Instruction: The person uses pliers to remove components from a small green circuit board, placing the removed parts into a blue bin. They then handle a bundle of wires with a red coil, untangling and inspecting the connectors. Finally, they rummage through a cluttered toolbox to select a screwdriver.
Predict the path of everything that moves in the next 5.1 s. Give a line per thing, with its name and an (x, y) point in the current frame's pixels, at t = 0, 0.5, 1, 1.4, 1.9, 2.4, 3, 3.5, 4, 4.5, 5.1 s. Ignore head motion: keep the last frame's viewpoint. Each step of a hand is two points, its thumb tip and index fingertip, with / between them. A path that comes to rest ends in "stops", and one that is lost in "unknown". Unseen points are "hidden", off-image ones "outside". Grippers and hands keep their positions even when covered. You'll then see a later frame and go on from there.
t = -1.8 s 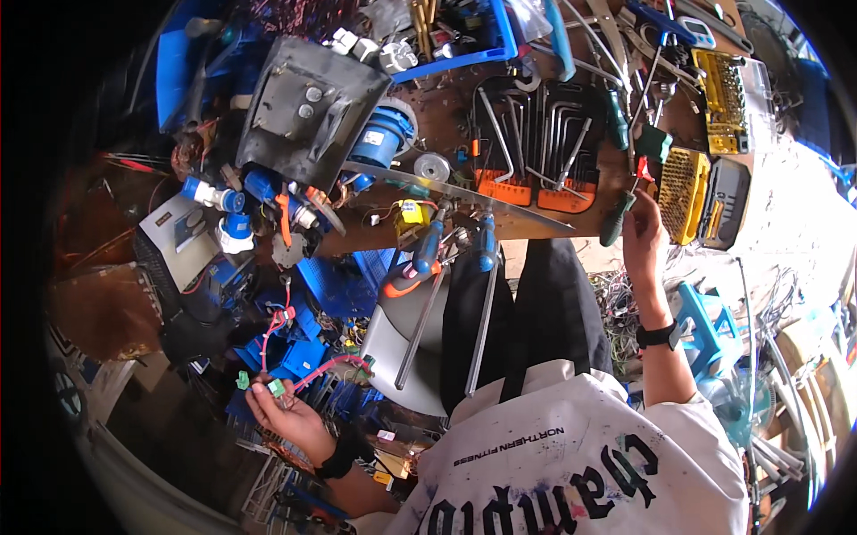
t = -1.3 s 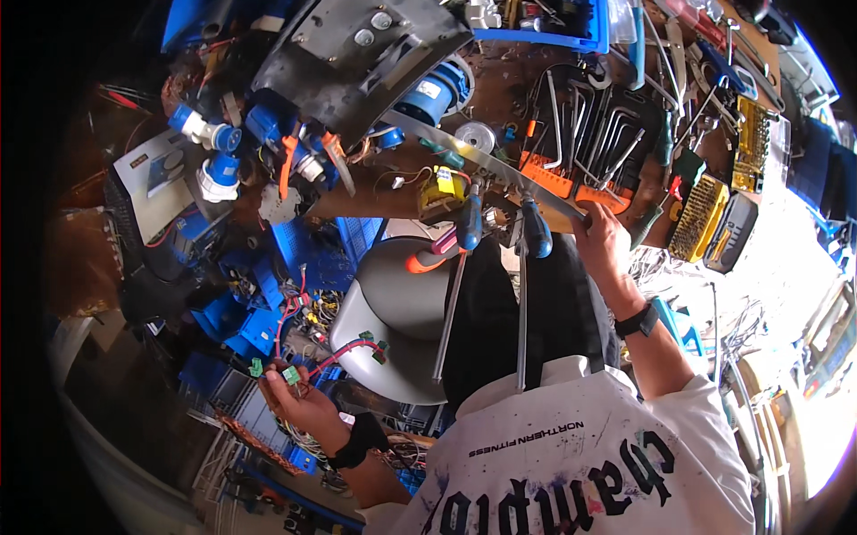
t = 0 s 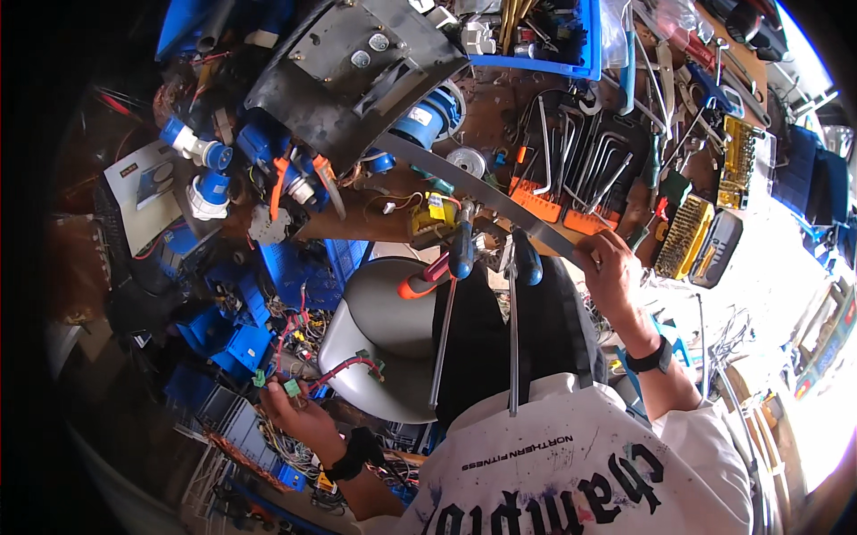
red wire harness with green connectors: (292, 384) (292, 377) (296, 379) (302, 391) (307, 387) (309, 392) (316, 399) (314, 400) (311, 407) (306, 401) (289, 401)
dark gray metal casing: (355, 78) (355, 78) (355, 78) (354, 69) (332, 48) outside outside hidden outside outside outside
left hand: (265, 386)/(273, 377) (273, 382)/(279, 377) (278, 384)/(280, 379) (290, 396)/(292, 390) (300, 392)/(290, 382) (290, 395)/(297, 390) (302, 402)/(305, 400) (299, 400)/(302, 401) (296, 407)/(299, 406) (291, 402)/(294, 402) (274, 403)/(273, 399)
right hand: (583, 252)/(586, 248) (584, 229)/(588, 226) (474, 129)/(477, 131) (419, 96)/(416, 111) (443, 78)/(430, 94) outside outside outside outside outside outside

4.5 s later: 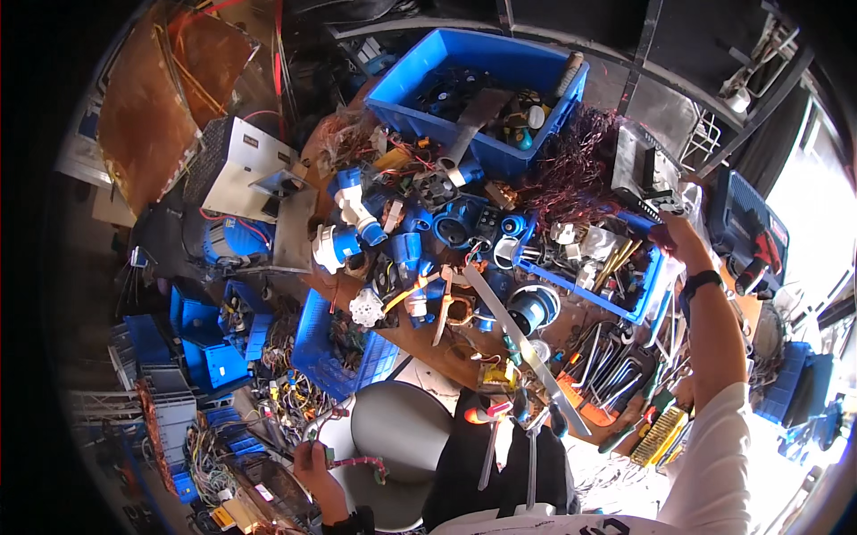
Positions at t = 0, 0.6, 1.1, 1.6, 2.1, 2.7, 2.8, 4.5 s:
red wire harness with green connectors: (328, 452) (312, 444) (273, 389) (270, 319) (260, 297) (258, 275) (259, 276) hidden
rusty wide-blade scraper: (473, 123) (473, 123) (473, 123) (473, 123) (481, 122) (439, 116) (439, 117) (437, 123)
left hand: (314, 445)/(315, 447) (298, 436)/(296, 433) (265, 380)/(265, 380) (266, 326)/(262, 320) (254, 302)/(255, 295) (252, 277)/(251, 273) (252, 278)/(251, 274) (210, 303)/(217, 300)
right hand: (661, 210)/(655, 227) (659, 228)/(669, 204) (643, 213)/(640, 194) (541, 121)/(548, 104) (453, 163)/(480, 168) (411, 152)/(442, 154) (412, 153)/(443, 154) (523, 79)/(530, 81)

